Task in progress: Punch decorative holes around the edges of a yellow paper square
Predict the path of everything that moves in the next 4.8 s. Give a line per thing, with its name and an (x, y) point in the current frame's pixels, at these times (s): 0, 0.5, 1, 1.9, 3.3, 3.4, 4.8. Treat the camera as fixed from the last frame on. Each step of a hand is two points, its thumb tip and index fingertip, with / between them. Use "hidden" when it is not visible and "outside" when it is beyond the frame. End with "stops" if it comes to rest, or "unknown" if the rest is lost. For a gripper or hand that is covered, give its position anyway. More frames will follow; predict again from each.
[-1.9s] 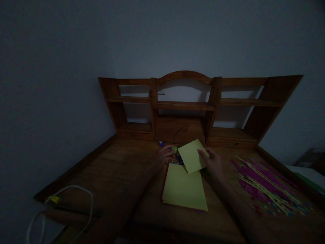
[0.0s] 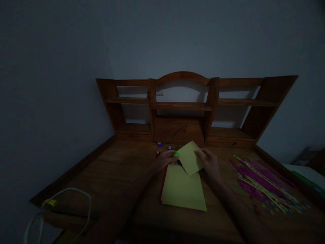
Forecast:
green craft punch: (176, 155) (176, 154) (175, 154) (174, 155) (174, 155) (174, 155) (171, 149)
left hand: (179, 158)/(178, 155) (178, 157)/(178, 155) (177, 155)/(178, 154) (177, 155)/(178, 155) (178, 157)/(177, 156) (177, 156)/(177, 155) (170, 147)/(173, 148)
right hand: (198, 151)/(197, 152) (197, 152)/(196, 152) (197, 152)/(196, 153) (195, 154)/(193, 155) (189, 160)/(189, 161) (190, 159)/(189, 161) (194, 154)/(193, 156)

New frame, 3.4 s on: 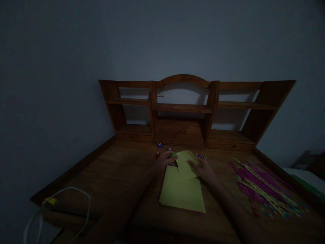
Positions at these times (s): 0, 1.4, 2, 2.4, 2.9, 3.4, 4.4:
yellow paper square: (188, 165) (191, 158) (191, 159) (189, 161) (188, 164) stops
left hand: (177, 157)/(177, 156) (170, 148)/(173, 149) (175, 154)/(177, 154) (177, 156)/(178, 155) (178, 158)/(178, 156) stops

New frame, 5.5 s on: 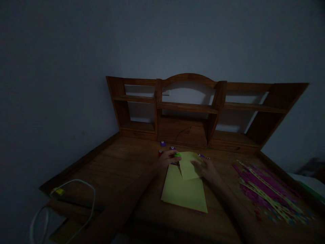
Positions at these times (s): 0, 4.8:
yellow paper square: (191, 165) (195, 159)
green craft punch: (178, 156) (158, 164)
right hand: (194, 161)/(191, 161) (199, 157)/(197, 156)

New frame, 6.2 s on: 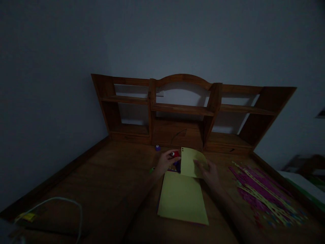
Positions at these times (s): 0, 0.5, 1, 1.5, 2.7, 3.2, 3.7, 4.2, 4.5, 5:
left hand: (181, 158)/(179, 151) (178, 155)/(181, 152) (179, 158)/(181, 152) (177, 155)/(180, 151) (181, 161)/(182, 158) (181, 161)/(182, 158) (181, 161)/(181, 158) (182, 161)/(181, 158) (181, 159)/(180, 154) (174, 153)/(175, 151)
right hand: (197, 161)/(195, 160) (197, 162)/(194, 161) (195, 162)/(193, 161) (195, 162)/(194, 161) (193, 164)/(191, 163) (193, 165)/(191, 163) (193, 165)/(191, 165) stops

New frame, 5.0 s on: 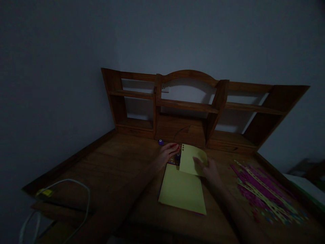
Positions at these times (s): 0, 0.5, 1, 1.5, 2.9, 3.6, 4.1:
red craft punch: (176, 148) (178, 151) (179, 152) (179, 153) (180, 154) (180, 154) (171, 145)
left hand: (177, 147)/(178, 146) (180, 150)/(182, 149) (181, 153)/(182, 151) (182, 153)/(183, 152) (184, 156)/(184, 154) (184, 155)/(183, 154) (171, 142)/(172, 142)

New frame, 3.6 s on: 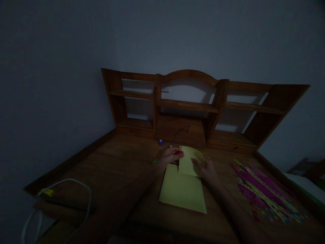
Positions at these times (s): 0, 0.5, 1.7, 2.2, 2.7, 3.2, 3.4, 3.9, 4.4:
yellow paper square: (191, 162) (193, 160) (195, 160) (195, 158) (195, 158) (195, 158) (195, 159) (193, 159) (195, 149)
red craft punch: (180, 154) (171, 145) (176, 153) (178, 153) (178, 151) (178, 152) (178, 152) (180, 155) (179, 152)
left hand: (184, 155)/(183, 154) (171, 142)/(172, 142) (180, 150)/(180, 157) (183, 153)/(183, 154) stops
right hand: (193, 159)/(192, 159) (196, 158)/(193, 159) (196, 158)/(196, 158) (197, 156)/(196, 158) (197, 156)/(197, 158) (197, 156)/(197, 159) (197, 157)/(197, 159) (196, 157)/(195, 159) (203, 152)/(204, 160)

